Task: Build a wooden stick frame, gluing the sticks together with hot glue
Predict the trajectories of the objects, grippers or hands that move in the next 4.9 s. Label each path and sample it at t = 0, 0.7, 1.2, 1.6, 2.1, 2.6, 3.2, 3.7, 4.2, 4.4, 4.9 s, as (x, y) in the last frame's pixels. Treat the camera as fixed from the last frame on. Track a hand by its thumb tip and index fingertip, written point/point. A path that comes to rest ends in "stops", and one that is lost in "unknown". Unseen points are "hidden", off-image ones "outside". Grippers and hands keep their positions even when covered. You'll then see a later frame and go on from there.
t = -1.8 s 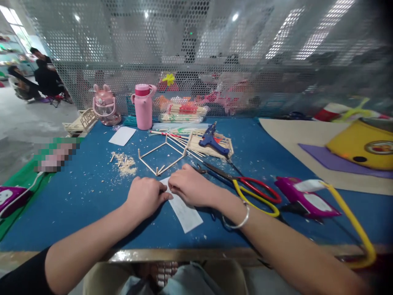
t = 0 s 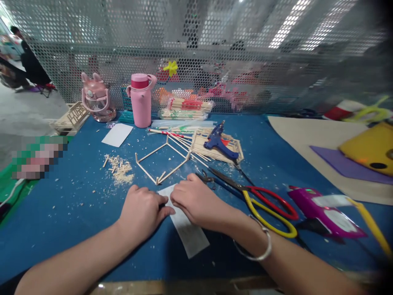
left hand: (175, 209)/(163, 210) (174, 208)/(161, 210) (174, 205)/(169, 200) (173, 204)/(173, 210) (170, 209)/(170, 184) (170, 209)/(170, 185) (170, 208)/(170, 188) (169, 208)/(170, 187) (169, 208)/(168, 192) (169, 208)/(169, 186) (171, 204)/(173, 182)
right hand: (171, 199)/(175, 205) (172, 201)/(175, 204) (172, 188)/(170, 196) (172, 195)/(171, 201) (178, 197)/(173, 199) (177, 199)/(173, 202) (175, 192)/(178, 197) (174, 192)/(179, 195) (174, 196)/(173, 196) (174, 195)/(173, 197) (177, 194)/(174, 197)

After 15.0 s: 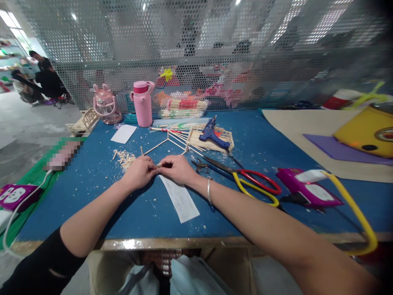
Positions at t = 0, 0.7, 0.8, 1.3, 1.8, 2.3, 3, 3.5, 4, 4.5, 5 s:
left hand: (159, 169)/(158, 174) (162, 162)/(161, 165) (162, 163)/(160, 165) (163, 162)/(161, 164) (164, 162)/(162, 164) (164, 163)/(161, 158) (147, 168)/(161, 163) (153, 170)/(163, 164) (154, 170)/(163, 163) (159, 164)/(163, 157) (144, 158)/(155, 157)
right hand: (157, 169)/(159, 172) (159, 170)/(159, 172) (161, 170)/(160, 172) (158, 170)/(160, 172) (158, 169)/(160, 172) (159, 170)/(157, 170) (158, 169)/(155, 171) (158, 169)/(156, 172) (163, 167)/(159, 168) (163, 161)/(162, 164) (176, 174)/(179, 177)

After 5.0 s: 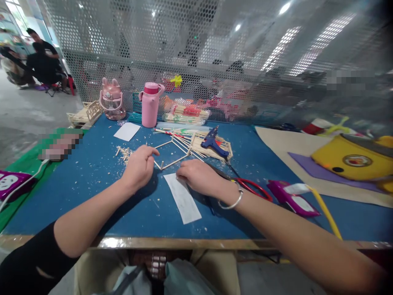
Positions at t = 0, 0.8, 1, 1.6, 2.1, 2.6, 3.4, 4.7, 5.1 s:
left hand: (152, 157)/(162, 157) (177, 186)/(169, 182) (177, 185)/(170, 182) (176, 185)/(170, 183) (177, 184)/(170, 182) (176, 185)/(170, 182) (177, 184)/(172, 181) (175, 180)/(174, 173) (173, 186)/(170, 178)

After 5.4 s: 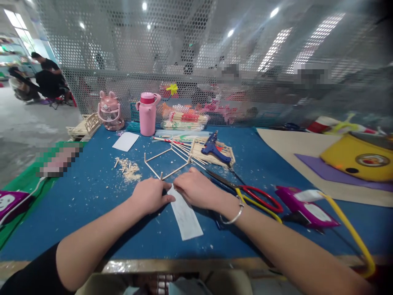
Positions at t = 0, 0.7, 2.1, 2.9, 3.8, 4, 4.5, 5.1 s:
short wooden stick: hidden hidden hidden (184, 181) (180, 178) (175, 178) (165, 177) (162, 175)
left hand: (173, 197)/(170, 190) (173, 198)/(167, 194) (173, 197)/(167, 195) (178, 189)/(173, 191) (148, 165)/(153, 159) (143, 158)/(144, 151) (161, 160)/(160, 165) (161, 179)/(162, 178)
right hand: (178, 187)/(181, 193) (178, 187)/(182, 190) (182, 190)/(182, 192) (182, 181)/(181, 184) (181, 179)/(178, 183) (180, 172)/(177, 174) (167, 175)/(169, 175) (164, 176)/(162, 177)

